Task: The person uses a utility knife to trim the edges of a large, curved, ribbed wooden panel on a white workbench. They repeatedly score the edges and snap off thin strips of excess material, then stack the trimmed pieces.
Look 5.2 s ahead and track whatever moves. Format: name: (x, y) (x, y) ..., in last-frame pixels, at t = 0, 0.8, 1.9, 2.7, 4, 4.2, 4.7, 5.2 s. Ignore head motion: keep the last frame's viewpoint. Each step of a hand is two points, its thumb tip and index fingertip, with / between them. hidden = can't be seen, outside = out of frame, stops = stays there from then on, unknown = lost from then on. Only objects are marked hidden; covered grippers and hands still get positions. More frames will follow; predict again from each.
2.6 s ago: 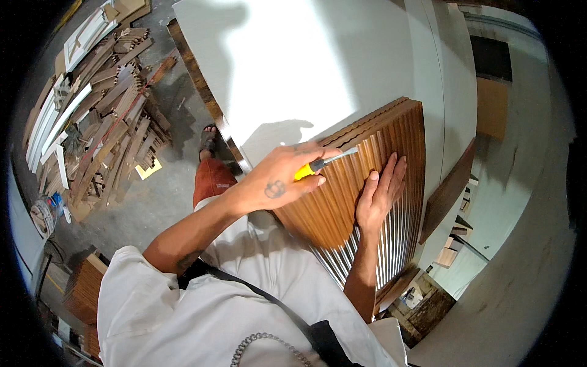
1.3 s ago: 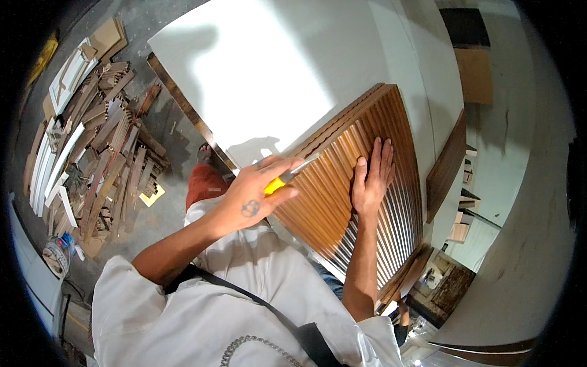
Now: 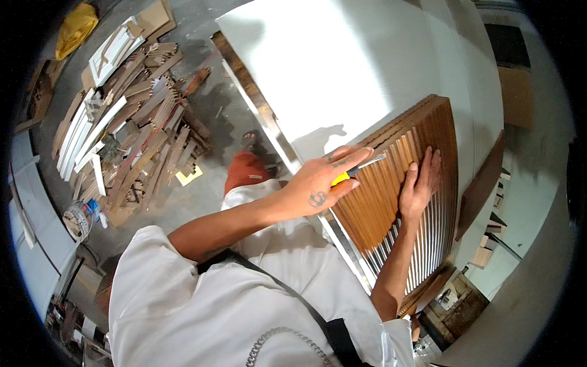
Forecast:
yellow and black utility knife: (349, 174) (343, 173) (405, 125) (426, 94) stops
left hand: (353, 186)/(364, 156) (351, 185)/(364, 146) (411, 137)/(409, 121) (434, 116)/(431, 75) (431, 116)/(435, 73) (430, 115)/(436, 74) (433, 116)/(435, 74) (435, 113)/(434, 76)

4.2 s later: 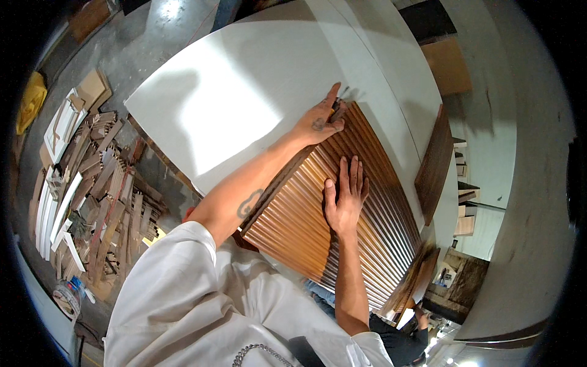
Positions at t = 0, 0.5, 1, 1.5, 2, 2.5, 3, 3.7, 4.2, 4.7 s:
yellow and black utility knife: (337, 106) (335, 107) (334, 108) (333, 112) (329, 106) (342, 113) (332, 111) (317, 101) (305, 82) (285, 58)
stack of ribbed wooden panels: (338, 209) (338, 209) (338, 209) (338, 209) (338, 209) (338, 209) (338, 209) (338, 209) (347, 217) (338, 200)
left hand: (342, 126)/(338, 84) (344, 126)/(337, 84) (345, 123)/(336, 87) (346, 124)/(338, 95) (341, 113)/(339, 102) (355, 121)/(348, 102) (341, 118)/(340, 94) (329, 110)/(332, 94) (303, 100)/(304, 86) (279, 76)/(276, 69)

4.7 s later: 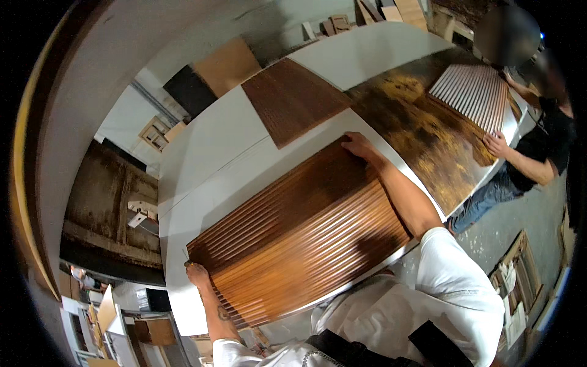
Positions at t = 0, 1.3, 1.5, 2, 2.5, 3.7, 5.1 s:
yellow and black utility knife: (188, 261) (261, 222) (265, 222) (270, 226) (244, 259) (207, 281) (288, 199)
stack of ribbed wooden panels: (298, 234) (325, 219) (324, 222) (324, 233) (288, 244) (279, 243) (288, 261)
left hand: (198, 265)/(195, 266) (269, 215)/(258, 214) (274, 213)/(261, 213) (279, 215)/(267, 212) (245, 257)/(244, 257) (217, 291)/(209, 289) (294, 195)/(288, 190)
right hand: (343, 146)/(344, 134) (408, 215)/(398, 200) (393, 200)/(384, 191) (369, 180)/(368, 170) (369, 162)/(364, 158) (373, 149)/(371, 145) (342, 209)/(336, 204)

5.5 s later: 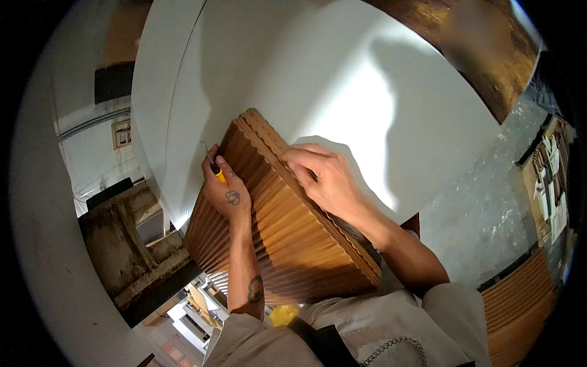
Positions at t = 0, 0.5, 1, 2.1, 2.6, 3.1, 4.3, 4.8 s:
yellow and black utility knife: (217, 172) (218, 171) (221, 172) (332, 200) (329, 198) (330, 199) (323, 191) (318, 187)
stack of ribbed wooden panels: (271, 229) (268, 225) (268, 229) (277, 202) stops
left hand: (219, 155)/(215, 149) (219, 154)/(215, 147) (225, 157)/(215, 147) (226, 94)/(230, 98) stops
right hand: (297, 165)/(289, 157) (311, 183)/(302, 172) (310, 186)/(305, 175) (343, 215)/(320, 190) (341, 215)/(317, 190) (341, 212)/(318, 190) (330, 205)/(312, 182) (327, 201)/(310, 180)

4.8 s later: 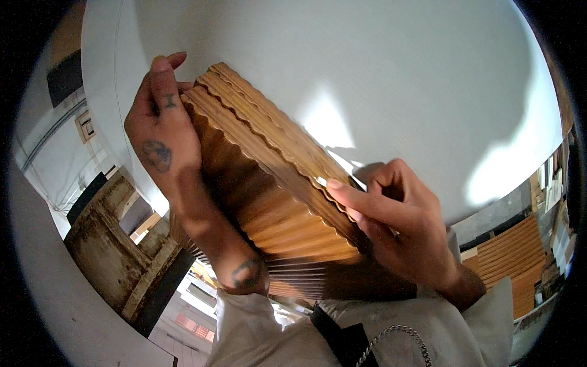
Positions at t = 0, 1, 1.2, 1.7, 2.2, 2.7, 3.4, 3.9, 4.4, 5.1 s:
yellow and black utility knife: (347, 195) (376, 198) (379, 199) (381, 208) (394, 218) (345, 175) (355, 177) (360, 186) (365, 187) (427, 231)
right hand: (359, 212)/(335, 187) (341, 195)/(331, 171) (340, 196)/(333, 171) (351, 202)/(343, 188) (356, 206)/(352, 193) (321, 173)/(311, 150) (323, 173)/(320, 159) (321, 181)/(319, 161) (327, 179)/(326, 166) (382, 245)/(402, 234)

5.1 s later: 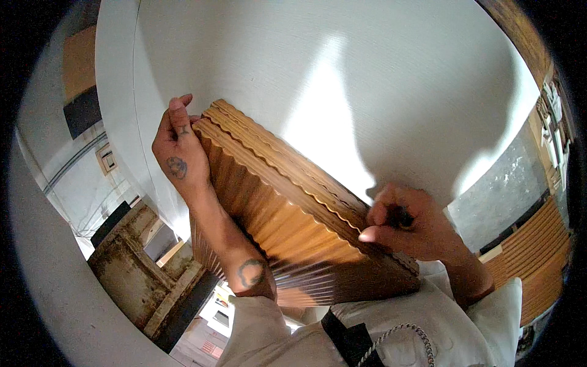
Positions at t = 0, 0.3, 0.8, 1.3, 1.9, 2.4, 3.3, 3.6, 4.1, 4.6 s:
yellow and black utility knife: (400, 217) (445, 219) (484, 214) (484, 234) outside (226, 54) stops
stack of ribbed wooden panels: (280, 225) (289, 233) (267, 226) (267, 226) (267, 226) (267, 226) (267, 226) (267, 226) (267, 226) (263, 249)
left hand: (174, 97)/(189, 98) (246, 129)/(238, 114) (412, 280)/(406, 262) (428, 312)/(428, 295) (295, 287)/(313, 292) (338, 263)/(349, 234) (392, 247)/(393, 231) (393, 244)/(393, 236) (352, 241)/(361, 243) (284, 299)/(288, 291)
right hand: (364, 236)/(380, 223) (414, 228)/(418, 224) (488, 174)/(474, 178) (487, 182)/(477, 167) (268, 37)/outside (361, 226)/(368, 178) (370, 216)/(377, 183) (373, 238)/(383, 207) (378, 259)/(394, 216) (395, 253)/(406, 235)

